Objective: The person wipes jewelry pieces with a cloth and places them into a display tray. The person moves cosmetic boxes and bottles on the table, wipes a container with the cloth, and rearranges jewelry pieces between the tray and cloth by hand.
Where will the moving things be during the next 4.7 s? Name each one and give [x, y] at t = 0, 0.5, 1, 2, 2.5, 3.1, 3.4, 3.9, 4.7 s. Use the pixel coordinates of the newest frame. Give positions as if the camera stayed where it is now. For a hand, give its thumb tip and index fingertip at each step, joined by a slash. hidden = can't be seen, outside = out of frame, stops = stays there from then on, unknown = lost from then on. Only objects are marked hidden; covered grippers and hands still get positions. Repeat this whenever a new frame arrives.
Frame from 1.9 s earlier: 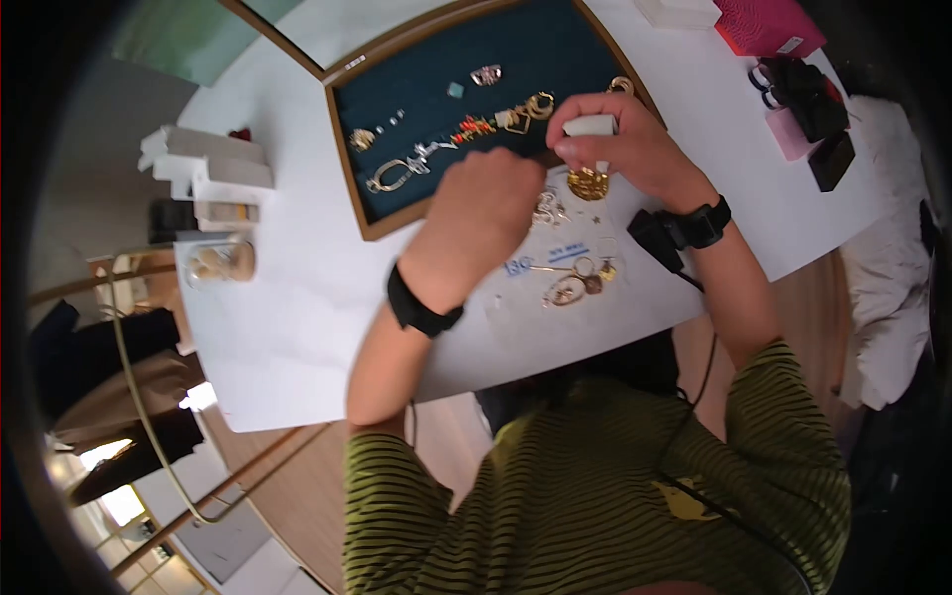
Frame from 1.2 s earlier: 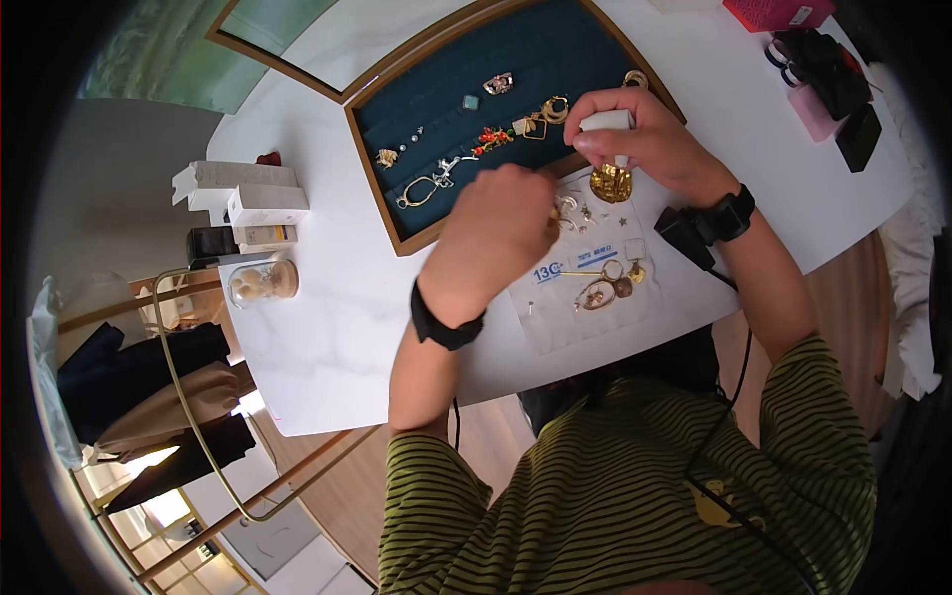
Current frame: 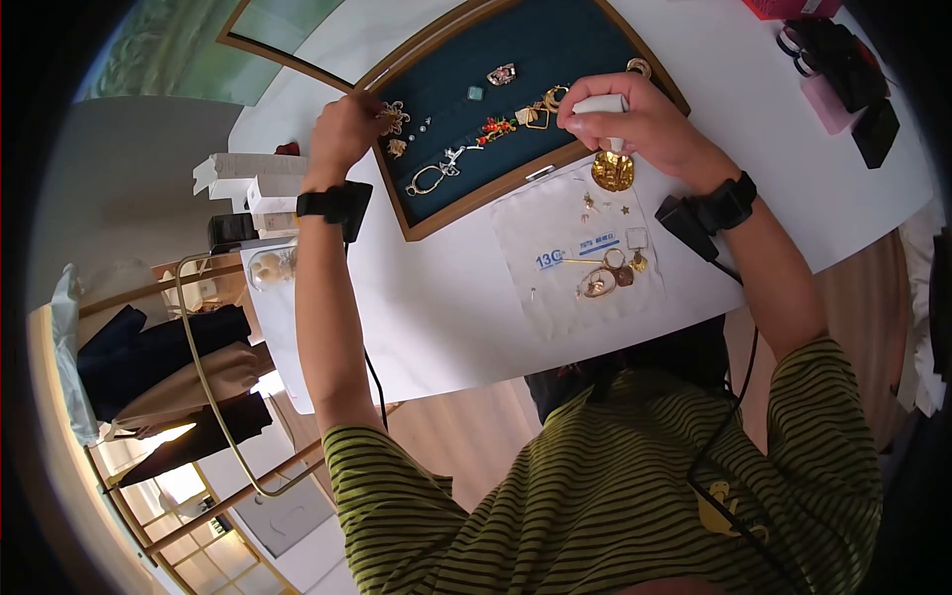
left hand: [385, 119]/[377, 110] [500, 237]/[501, 222] [580, 227]/[582, 213] [417, 94]/[408, 92] [415, 87]/[415, 83] [493, 191]/[501, 182] [549, 230]/[554, 221] [582, 216]/[586, 205] [588, 217]/[591, 207]

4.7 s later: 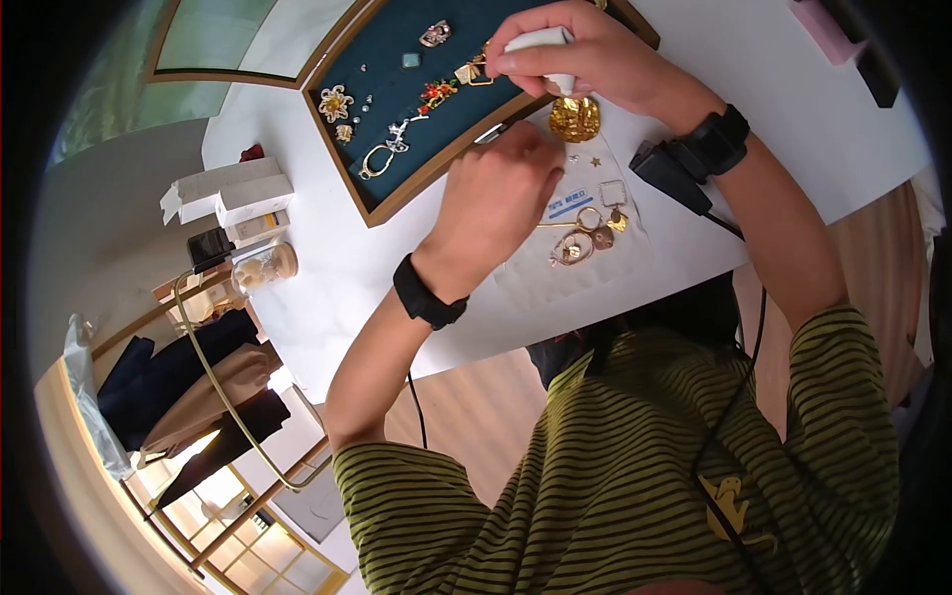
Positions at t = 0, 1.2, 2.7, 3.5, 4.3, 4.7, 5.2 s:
left hand: [551, 175]/[552, 164] [351, 49]/[348, 48] [369, 36]/[368, 37] [396, 37]/[380, 41] [387, 30]/[384, 31] [385, 34]/[380, 32] [343, 89]/[331, 81]

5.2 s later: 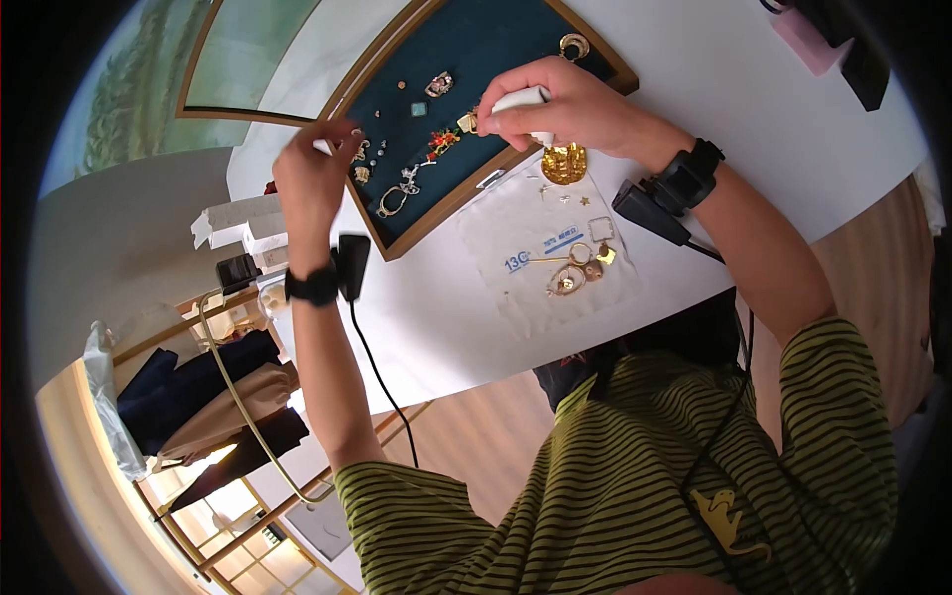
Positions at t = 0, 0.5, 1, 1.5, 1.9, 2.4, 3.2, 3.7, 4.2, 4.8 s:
folded white wipe: [521, 100] [540, 133] [531, 117] [522, 101] stops
left hand: [358, 139]/[347, 130] [471, 285]/[465, 265] [493, 299]/[490, 289] [499, 298]/[498, 291] [507, 290]/[511, 282] [500, 289]/[503, 282] [442, 236]/[443, 229] [376, 51]/[375, 54] [382, 22]/[393, 29] [355, 26]/[372, 18]

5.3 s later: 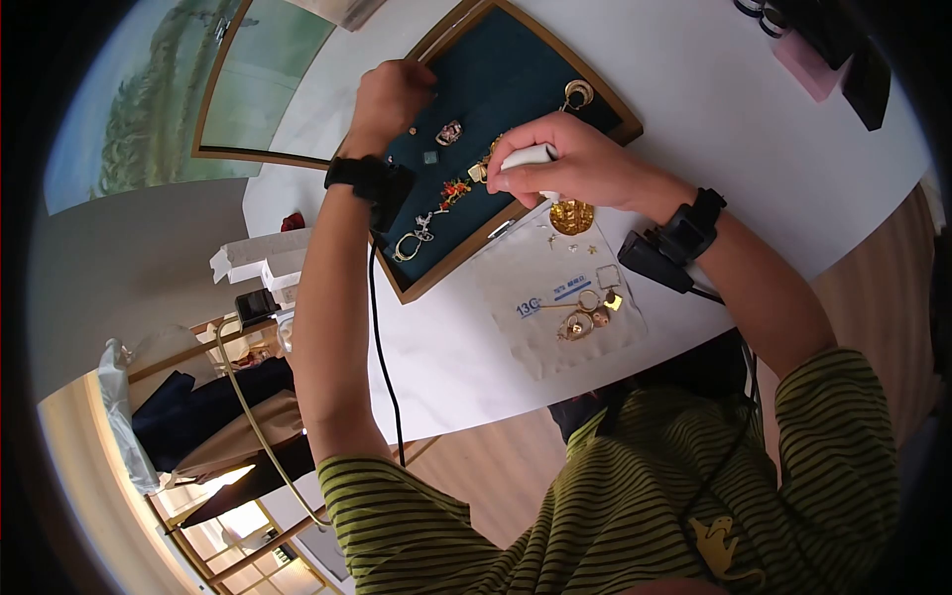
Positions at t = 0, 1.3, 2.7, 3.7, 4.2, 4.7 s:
left hand: [425, 94]/[427, 80] [434, 89]/[439, 86] [381, 219]/[379, 203] [380, 210]/[379, 206] [384, 162]/[379, 157] [479, 91]/[466, 86]

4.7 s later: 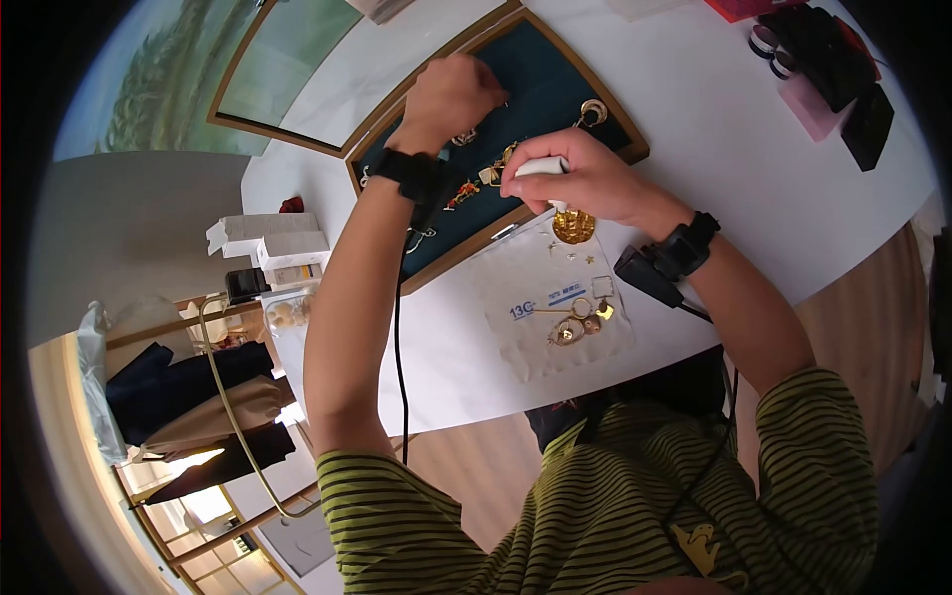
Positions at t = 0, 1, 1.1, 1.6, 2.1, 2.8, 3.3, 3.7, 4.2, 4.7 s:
long gold pin with ring end: [570, 311] [570, 311] [570, 311] [570, 311] [570, 311] [570, 311] [561, 309] [488, 203] [476, 80] [512, 54]
left hand: [500, 98]/[488, 92] [511, 100]/[498, 94] [512, 99]/[498, 95] [508, 94]/[492, 93] [452, 214]/[450, 205] [533, 320]/[535, 314] [528, 324]/[530, 316] [466, 244]/[463, 233] [462, 112]/[452, 105] [495, 78]/[483, 69]

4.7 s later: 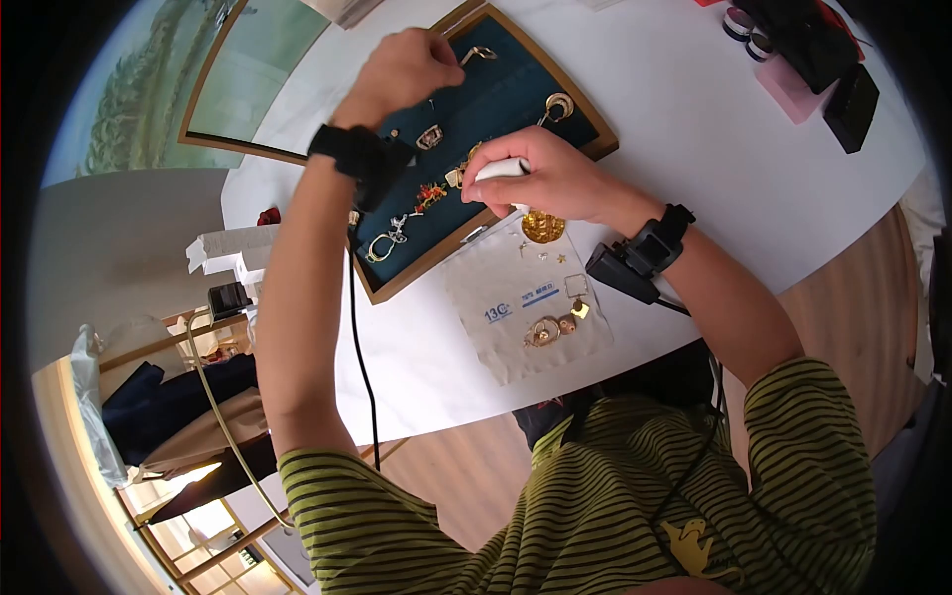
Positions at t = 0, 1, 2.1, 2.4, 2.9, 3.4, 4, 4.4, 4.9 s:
left hand: [457, 78]/[445, 70] [460, 86]/[454, 74] [480, 98]/[485, 93] [479, 93]/[482, 91] [475, 88]/[481, 87] [468, 80]/[475, 78] [487, 83]/[491, 81] [484, 82]/[491, 81] [424, 71]/[427, 68]

